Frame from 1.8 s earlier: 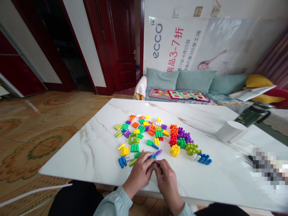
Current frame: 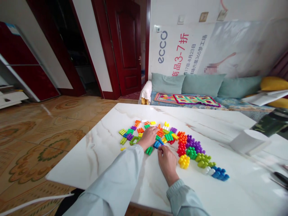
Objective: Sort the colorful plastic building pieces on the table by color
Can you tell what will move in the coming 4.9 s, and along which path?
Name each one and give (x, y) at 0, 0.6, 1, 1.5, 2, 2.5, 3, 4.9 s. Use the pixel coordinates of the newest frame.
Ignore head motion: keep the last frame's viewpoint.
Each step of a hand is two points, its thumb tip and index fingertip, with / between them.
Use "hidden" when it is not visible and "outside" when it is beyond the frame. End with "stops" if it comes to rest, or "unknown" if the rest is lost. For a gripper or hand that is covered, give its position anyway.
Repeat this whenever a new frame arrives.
lime green building piece: hidden hidden hidden (160, 149) (160, 152) (206, 159) (202, 159) hidden
left hand: (156, 134)/(161, 131) (167, 135)/(168, 131) (168, 133)/(168, 132) (156, 147)/(162, 142) (154, 155)/(155, 149) (155, 157)/(158, 151) (155, 157)/(158, 151) unknown
right hand: (161, 151)/(159, 151) (161, 151)/(159, 151) (162, 152)/(159, 151) (159, 152)/(159, 145) (161, 156)/(159, 151) (204, 157)/(202, 156) (200, 159)/(197, 158) (158, 159)/(156, 162)

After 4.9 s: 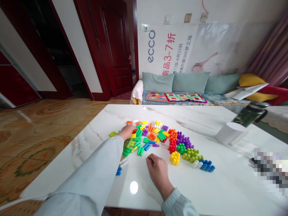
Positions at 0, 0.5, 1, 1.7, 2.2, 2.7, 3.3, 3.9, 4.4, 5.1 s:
orange building piece: hidden hidden (147, 148) (151, 153) (173, 122) (172, 126) (172, 130) stops
purple building piece: (145, 132) (145, 132) (145, 132) (145, 132) (145, 132) (145, 132) (145, 132) (145, 132) (145, 141) (144, 158)
right hand: (150, 159)/(148, 162) (150, 159)/(148, 162) (151, 155)/(149, 153) (156, 156)/(154, 156) (176, 121)/(175, 120) unknown

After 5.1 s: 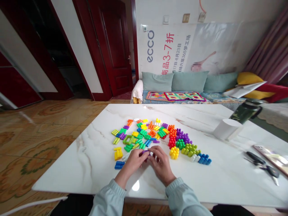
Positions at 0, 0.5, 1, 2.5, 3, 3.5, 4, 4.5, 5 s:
left hand: (150, 152)/(149, 160) (148, 154)/(148, 153) (146, 154)/(147, 152) (148, 157)/(147, 150) (149, 155)/(149, 155) (146, 154)/(148, 149) (146, 153)/(148, 148) (152, 160)/(151, 150) (149, 156)/(150, 149)
right hand: (150, 156)/(148, 148) (149, 154)/(149, 150) (147, 157)/(149, 152) (148, 156)/(146, 153) (150, 153)/(147, 155) (150, 155)/(146, 150) (148, 156)/(150, 152) (150, 153)/(154, 154) (151, 154)/(150, 149)

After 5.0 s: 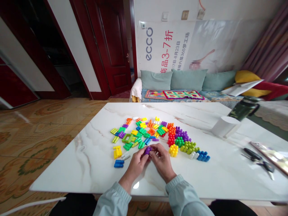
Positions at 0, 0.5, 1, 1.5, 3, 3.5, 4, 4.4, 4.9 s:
purple building piece: (148, 150) (154, 150) (187, 127) (183, 129) stops
purple building piece: (122, 135) (122, 135) (122, 135) (122, 135) (123, 134) (134, 134) hidden hidden hidden
left hand: (148, 154)/(149, 147) (148, 153)/(145, 141) (149, 153)/(146, 141) (148, 152)/(146, 141) (131, 139)/(130, 133) (140, 144)/(139, 133) (144, 137)/(148, 135) (145, 135)/(148, 131) (144, 129)/(146, 127)
right hand: (151, 152)/(149, 147) (157, 150)/(157, 150) (189, 126)/(188, 126) (184, 128)/(183, 129) (147, 152)/(149, 160) (147, 152)/(149, 160) (147, 153)/(149, 160) (147, 153)/(149, 159) (150, 152)/(148, 155)

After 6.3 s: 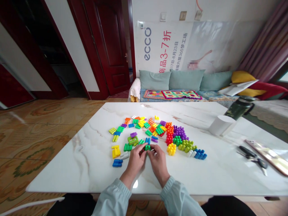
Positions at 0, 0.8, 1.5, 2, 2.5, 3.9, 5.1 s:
green building piece: (148, 148) (149, 149) (149, 150) (149, 150) (149, 150) (183, 143) (181, 145)
left hand: (145, 151)/(149, 143) (146, 152)/(149, 145) (148, 153)/(151, 149) stops
right hand: (149, 151)/(148, 147) (151, 150)/(148, 147) (159, 154)/(157, 152) (184, 146)/(183, 144) (184, 146)/(182, 145) (188, 144)/(185, 143) (183, 144)/(180, 143)

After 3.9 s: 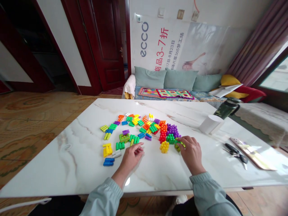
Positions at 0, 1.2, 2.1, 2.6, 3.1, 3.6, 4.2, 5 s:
purple building piece: (157, 121) (157, 121) (157, 121) (157, 121) (157, 121) (157, 121) (152, 121) (145, 134)
left hand: (143, 152)/(144, 144) (142, 151)/(145, 146) (143, 146)/(147, 143) (143, 123)/(141, 116) (139, 123)/(139, 120) (150, 120)/(151, 117) (154, 122)/(154, 119) (144, 141)/(147, 132)
right hand: (180, 142)/(178, 141) (176, 141)/(174, 141) (148, 146)/(145, 148) stops

